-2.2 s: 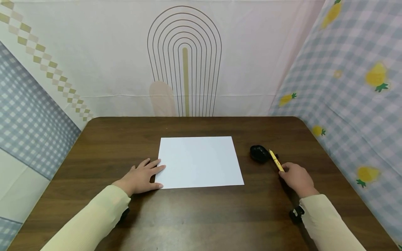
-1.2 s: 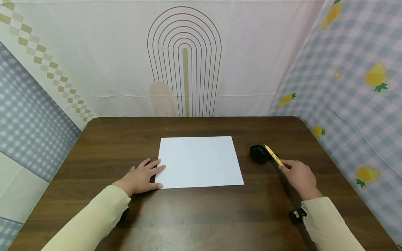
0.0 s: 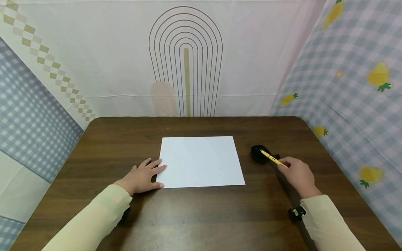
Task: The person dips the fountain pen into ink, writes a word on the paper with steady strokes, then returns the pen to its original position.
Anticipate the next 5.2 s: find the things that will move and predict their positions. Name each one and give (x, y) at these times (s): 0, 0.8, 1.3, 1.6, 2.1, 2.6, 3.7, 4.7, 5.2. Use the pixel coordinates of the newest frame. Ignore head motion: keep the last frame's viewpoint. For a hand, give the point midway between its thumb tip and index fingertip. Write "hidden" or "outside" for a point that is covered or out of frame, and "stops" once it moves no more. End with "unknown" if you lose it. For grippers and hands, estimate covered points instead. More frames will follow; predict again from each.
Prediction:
yellow fountain pen: (273, 159) (274, 158) (274, 157) (274, 157) (274, 156) (273, 156) (274, 154) (267, 146) (261, 144)
right hand: (279, 164) (278, 161) (278, 159) (277, 158) (277, 156) (276, 154) (276, 152) (268, 145) (263, 143)

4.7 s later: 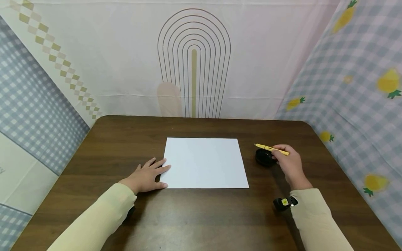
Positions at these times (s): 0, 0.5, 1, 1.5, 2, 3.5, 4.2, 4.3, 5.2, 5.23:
yellow fountain pen: (272, 149) (266, 147) (258, 147) (250, 148) (240, 149) (221, 150) (216, 149) (216, 149) (209, 151) (209, 151)
right hand: (273, 149) (268, 147) (260, 146) (252, 149) (242, 150) (223, 149) (217, 148) (217, 148) (209, 150) (209, 150)

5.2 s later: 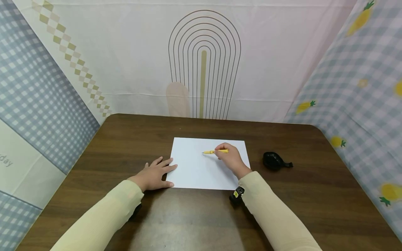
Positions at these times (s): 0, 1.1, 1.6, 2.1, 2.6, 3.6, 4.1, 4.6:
yellow fountain pen: (215, 152) (211, 151) (211, 151) (212, 151) (215, 151) (222, 151) (226, 151) (230, 151)
right hand: (216, 151) (211, 151) (212, 151) (214, 151) (216, 151) (224, 151) (229, 150) (232, 150)

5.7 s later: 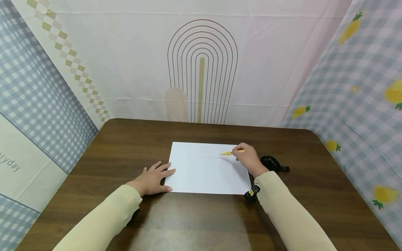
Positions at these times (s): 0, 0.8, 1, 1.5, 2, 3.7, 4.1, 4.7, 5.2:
yellow fountain pen: (232, 153) (228, 151) (227, 150) (225, 149) (223, 147) (220, 148) (220, 150) (220, 152) (220, 154)
right hand: (234, 152) (230, 149) (228, 149) (226, 147) (224, 146) (222, 148) (222, 149) (223, 152) (223, 153)

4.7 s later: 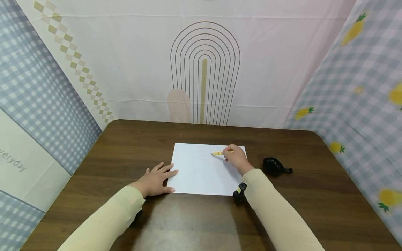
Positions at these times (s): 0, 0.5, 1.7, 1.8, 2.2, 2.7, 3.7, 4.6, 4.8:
yellow fountain pen: (222, 153) (222, 155) (222, 158) (222, 159) (221, 162) (221, 163) (219, 168) (218, 171) (218, 172)
right hand: (225, 153) (225, 155) (225, 158) (225, 159) (225, 161) (224, 163) (223, 167) (221, 171) (221, 172)

